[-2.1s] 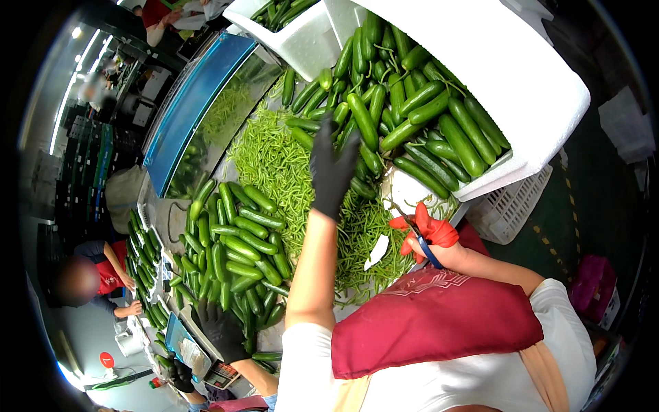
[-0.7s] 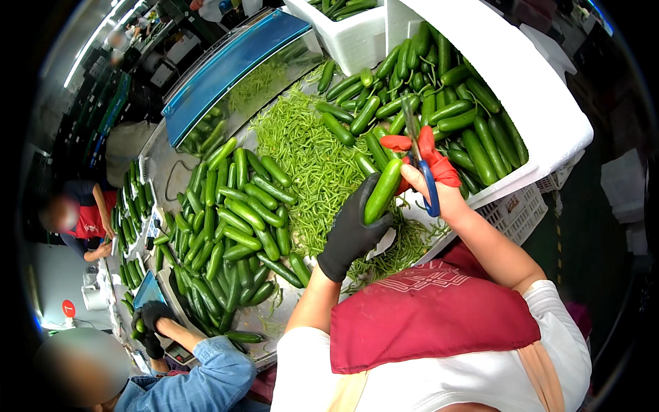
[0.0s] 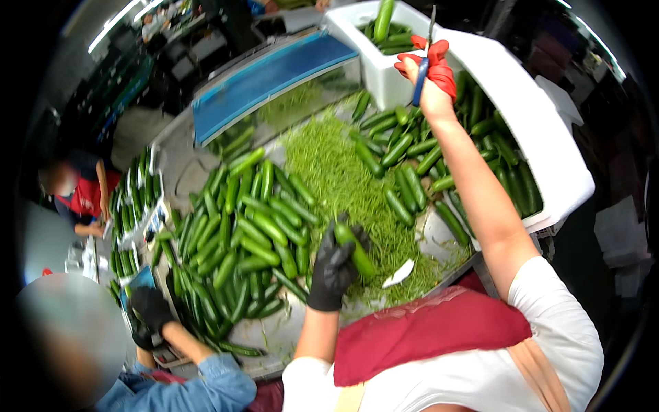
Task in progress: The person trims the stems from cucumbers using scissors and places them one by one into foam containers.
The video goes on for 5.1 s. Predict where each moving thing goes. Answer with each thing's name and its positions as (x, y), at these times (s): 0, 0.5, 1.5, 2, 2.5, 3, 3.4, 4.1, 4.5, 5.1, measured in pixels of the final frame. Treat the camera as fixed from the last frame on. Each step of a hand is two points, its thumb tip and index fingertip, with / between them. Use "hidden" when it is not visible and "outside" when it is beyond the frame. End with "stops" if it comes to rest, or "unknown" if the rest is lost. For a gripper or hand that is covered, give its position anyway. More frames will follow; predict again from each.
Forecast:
blue-handled scissors: (424, 64) (417, 227) (434, 268) (440, 268) (440, 272) (439, 265) (435, 263) (428, 260) (428, 261) (439, 261)
green cucumber: (354, 250) (344, 230) hidden hidden hidden hidden hidden hidden hidden hidden
pair of cucumbers: (403, 199) (403, 199) (403, 199) (404, 211) (400, 207) (399, 232) (406, 242) (355, 233) (239, 230) hidden
green cucumber: (415, 186) (415, 186) (415, 186) (415, 186) (415, 186) (415, 186) (415, 186) (415, 186) (415, 186) (399, 170)
left hand: (350, 246)/(343, 217) (324, 215)/(351, 200) (331, 221)/(331, 192) (394, 221)/(420, 187) (396, 226)/(407, 183) (407, 251)/(397, 211) (419, 261)/(405, 222) (362, 227)/(361, 211) (226, 230)/(248, 203) (399, 166)/(401, 160)
right hand: (397, 66)/(407, 48) (408, 238)/(393, 204) (425, 273)/(417, 270) (432, 270)/(423, 263) (431, 276)/(424, 262) (429, 268)/(422, 256) (425, 265)/(417, 255) (419, 266)/(412, 253) (419, 266)/(410, 258) (430, 266)/(430, 240)

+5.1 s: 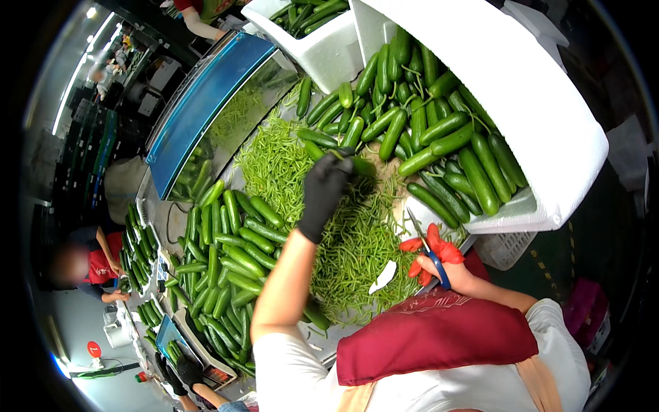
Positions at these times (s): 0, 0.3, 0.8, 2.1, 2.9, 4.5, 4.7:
blue-handled scissors: (429, 252) (426, 252) (424, 251) (434, 209) (406, 257) (412, 255) (413, 254)
green cucumber: (351, 135) (351, 135) (352, 126) (342, 262) (338, 247) hidden hidden
dark green cucumber: hidden hidden hidden (398, 251) (341, 227) hidden hidden
pair of cucumbers: (316, 145) (316, 145) (316, 145) (316, 145) (316, 145) (316, 145) (326, 159)
left hand: (352, 163)/(355, 154) (277, 41)/(279, 19) (355, 140)/(343, 107) (330, 231)/(370, 215) (318, 223)/(342, 210) (273, 199)/(266, 172) (320, 167)/(324, 131)
right hand: (419, 261)/(416, 230) (417, 259)/(410, 240) (412, 257)/(409, 229) (405, 220)/(401, 187) (403, 255)/(391, 231) (402, 259)/(394, 230) (405, 259)/(397, 240)

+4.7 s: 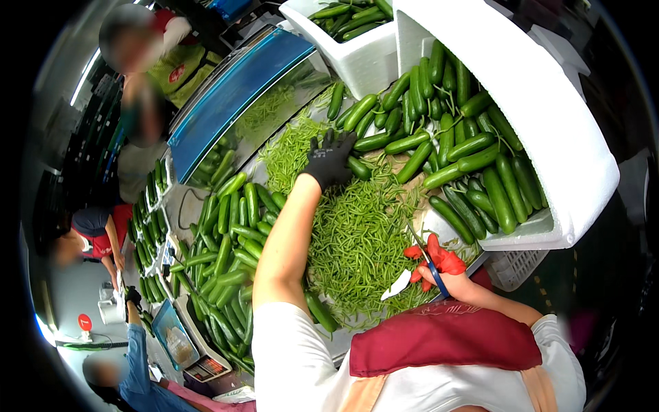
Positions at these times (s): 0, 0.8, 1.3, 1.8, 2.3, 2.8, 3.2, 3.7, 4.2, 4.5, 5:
blue-handled scissors: (429, 264) (427, 257) (429, 259) (423, 263) (448, 282) (462, 286) (458, 279) (462, 284) (451, 276) (456, 276) (438, 228)
pair of cucumbers: (353, 163) (361, 201) (361, 241) (365, 244) hidden hidden hidden hidden hidden hidden hidden
bunch of three cucumbers: hidden hidden hidden hidden hidden hidden hidden hidden hidden (423, 153) (376, 220)
left hand: (347, 170)/(355, 135) (354, 217)/(353, 173) (354, 233)/(369, 219) (351, 236)/(369, 229) (374, 214)/(362, 175) (508, 205)/(520, 192) (493, 214)/(493, 208) (478, 209)/(500, 187) (444, 188)/(450, 166) (445, 180)/(443, 152) (386, 219)/(373, 187)
right hand: (421, 268)/(415, 249) (415, 260)/(410, 239) (419, 268)/(415, 233) (415, 271)/(405, 263) (435, 287)/(425, 267) (448, 287)/(441, 264) (448, 283)/(440, 263) (447, 286)/(438, 268) (439, 280)/(432, 261) (446, 280)/(439, 262) (423, 229)/(422, 197)

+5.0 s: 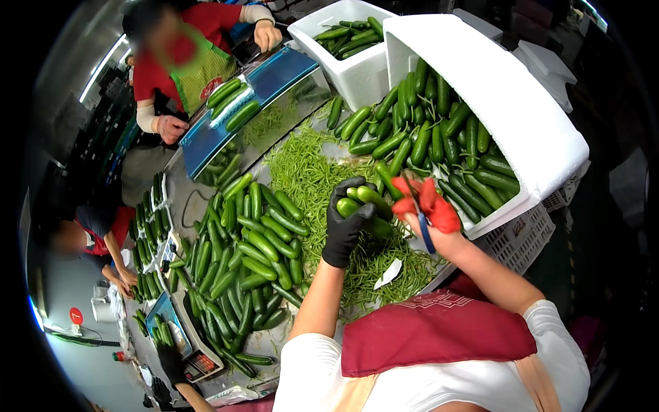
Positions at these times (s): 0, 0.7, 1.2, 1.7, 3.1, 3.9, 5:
blue-handled scissors: (420, 214) (405, 218) (404, 250) (410, 250) (405, 257) (453, 269) (432, 257)
bunch of three cucumbers: (364, 209) (356, 234) (332, 224) (344, 224) (280, 246) hidden hidden
pair of cucumbers: hidden (429, 204) (429, 204) (429, 204) (429, 204) (428, 212) (367, 217)
left hand: (372, 208)/(361, 182) (353, 224)/(350, 207) (298, 222)/(324, 203) (310, 222)/(338, 204) (251, 255)/(250, 243) (437, 232)/(441, 221) (337, 211)/(355, 202)
right hand: (407, 217)/(403, 187) (391, 222)/(386, 191) (398, 253)/(390, 229) (402, 253)/(395, 233) (396, 262)/(387, 253) (442, 273)/(435, 254) (422, 260)/(421, 235)

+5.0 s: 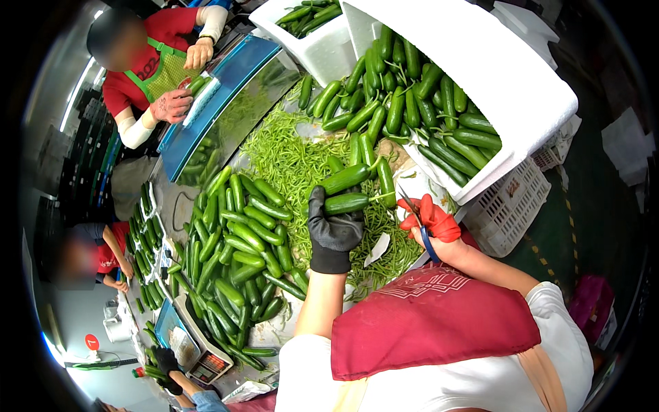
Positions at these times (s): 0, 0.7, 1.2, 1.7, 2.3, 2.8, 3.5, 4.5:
blue-handled scissors: (421, 227) (411, 218) (432, 237) (454, 237) (428, 229) (413, 215) (423, 237) (435, 251)
pair of cucumbers: (345, 191) (354, 201) (256, 244) hidden hidden hidden hidden hidden
pair of cucumbers: (460, 154) (460, 154) (460, 154) (470, 150) (338, 177) (351, 194) (280, 209) hidden
pair of cucumbers: hidden hidden hidden hidden (416, 187) (416, 187) (416, 187) (383, 164)
left hand: (315, 189)/(334, 177) (325, 199)/(343, 188) (264, 205)/(267, 172) (470, 167)/(482, 127) (327, 168)/(345, 144) (334, 184)/(351, 162) (267, 220)/(274, 196) (403, 186)/(380, 134)
right hand: (411, 231)/(407, 204) (402, 220)/(396, 196) (422, 240)/(412, 222) (443, 242)/(439, 213) (420, 233)/(414, 208) (407, 222)/(400, 199) (412, 239)/(401, 220) (428, 255)/(415, 235)

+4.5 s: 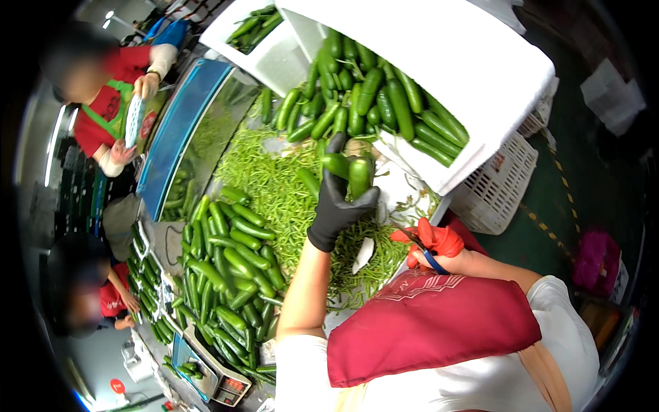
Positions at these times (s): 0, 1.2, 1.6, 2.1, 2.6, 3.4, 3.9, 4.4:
blue-handled scissors: (422, 248) (388, 217) (384, 220) (372, 232) (422, 237) (427, 232) (415, 229) (415, 232)
pair of cucumbers: (349, 172) (318, 208) (319, 208) (318, 208) hidden hidden hidden hidden
pair of cucumbers: hidden (375, 181) (375, 181) (375, 181) (375, 181) (356, 189) (356, 227) (359, 229)
left hand: (375, 191)/(343, 139) (282, 207)/(309, 184) (284, 208)/(311, 184) (283, 208)/(309, 186) (240, 241)/(243, 212) (370, 207)/(337, 163) (367, 248)/(336, 199) (370, 249)/(341, 202)
right hand: (415, 254)/(399, 235) (380, 222)/(368, 208) (377, 225)/(365, 207) (371, 232)/(356, 213) (413, 242)/(404, 227) (418, 240)/(411, 205) (407, 238)/(393, 224) (406, 241)/(394, 231)

